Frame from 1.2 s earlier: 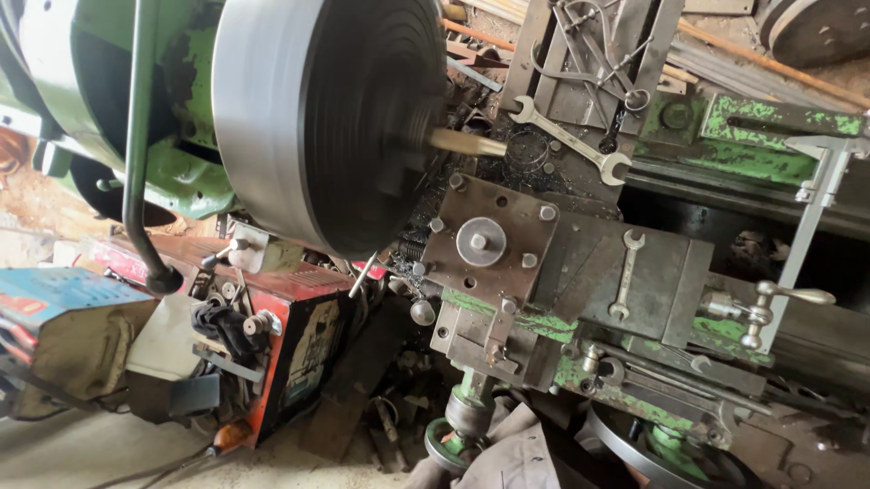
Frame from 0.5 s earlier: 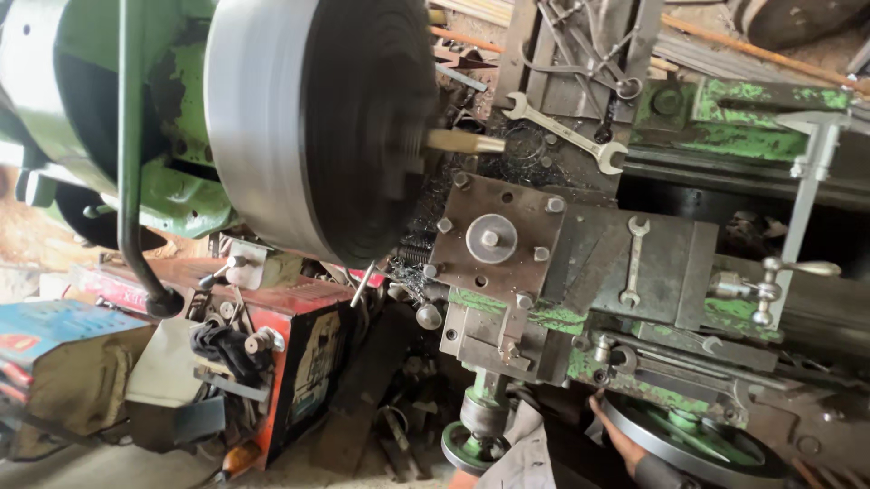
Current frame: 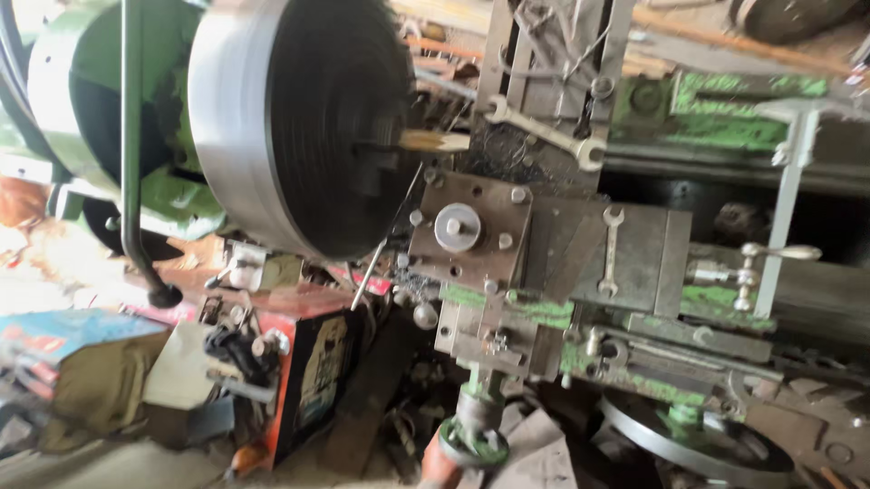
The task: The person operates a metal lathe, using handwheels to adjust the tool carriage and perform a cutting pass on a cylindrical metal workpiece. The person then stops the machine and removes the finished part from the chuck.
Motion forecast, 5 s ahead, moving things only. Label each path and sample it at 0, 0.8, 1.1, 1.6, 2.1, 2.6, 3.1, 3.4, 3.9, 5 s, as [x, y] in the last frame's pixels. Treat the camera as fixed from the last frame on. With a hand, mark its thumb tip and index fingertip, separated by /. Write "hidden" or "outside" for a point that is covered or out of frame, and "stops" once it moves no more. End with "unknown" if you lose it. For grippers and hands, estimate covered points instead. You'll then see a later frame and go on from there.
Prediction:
dark cylindrical metal sleeve: [487, 352] [487, 352] [487, 352] [487, 352] [487, 352] [498, 326] [451, 366] [418, 388] [360, 360] [396, 232]
large steel-rimmed handwheel: [689, 437] [725, 444] [722, 422] [716, 413] [698, 412] [686, 410] [669, 416] [663, 407] [717, 422] [578, 441]
lathe carriage with tool post: [541, 269] [607, 267] [625, 257] [597, 233] [565, 226] [534, 224] [474, 223] [469, 209] [547, 230] [537, 262]
large round lathe chuck: [302, 125] [302, 125] [302, 125] [302, 125] [302, 125] [302, 125] [302, 125] [302, 125] [302, 125] [257, 87]
small switch lever with black knob: [222, 276] [222, 272] [232, 263] [204, 281] [204, 281] hidden hidden hidden hidden hidden
left hand: [470, 436]/[463, 422] [266, 271]/[195, 249] [281, 267]/[229, 264] [420, 410]/[429, 373] outside [502, 336]/[488, 301] [444, 367]/[438, 337] [410, 380]/[413, 360] [372, 380]/[376, 347] [200, 73]/outside
right hand: [615, 410]/[602, 407] [653, 435]/[652, 435] [615, 390]/[616, 391] [676, 436]/[673, 433] [649, 461]/[643, 447] [625, 457]/[623, 444] [590, 449]/[591, 454] [634, 406]/[648, 404] [690, 412]/[727, 424] [410, 249]/[422, 227]

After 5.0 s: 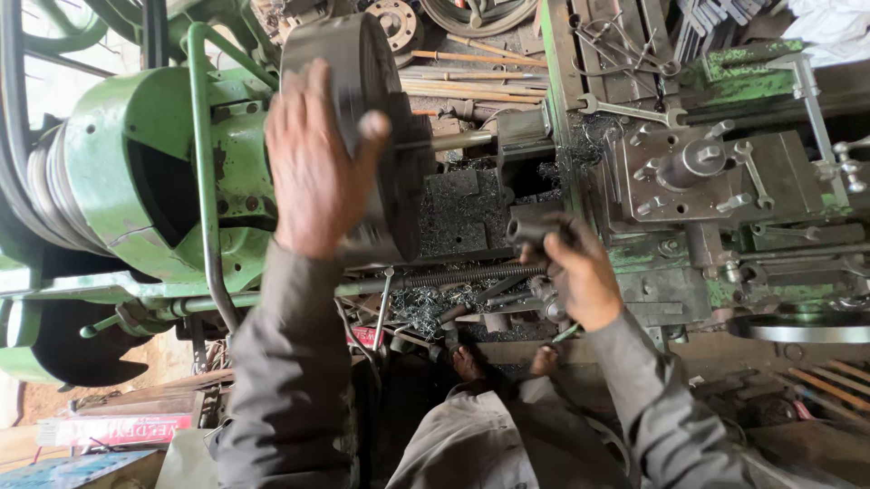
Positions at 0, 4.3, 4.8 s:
dark cylindrical metal sleeve: [540, 228] [513, 158] [510, 151]
right hand: [550, 242]/[541, 225] [519, 163]/[512, 151] [510, 175]/[509, 141]

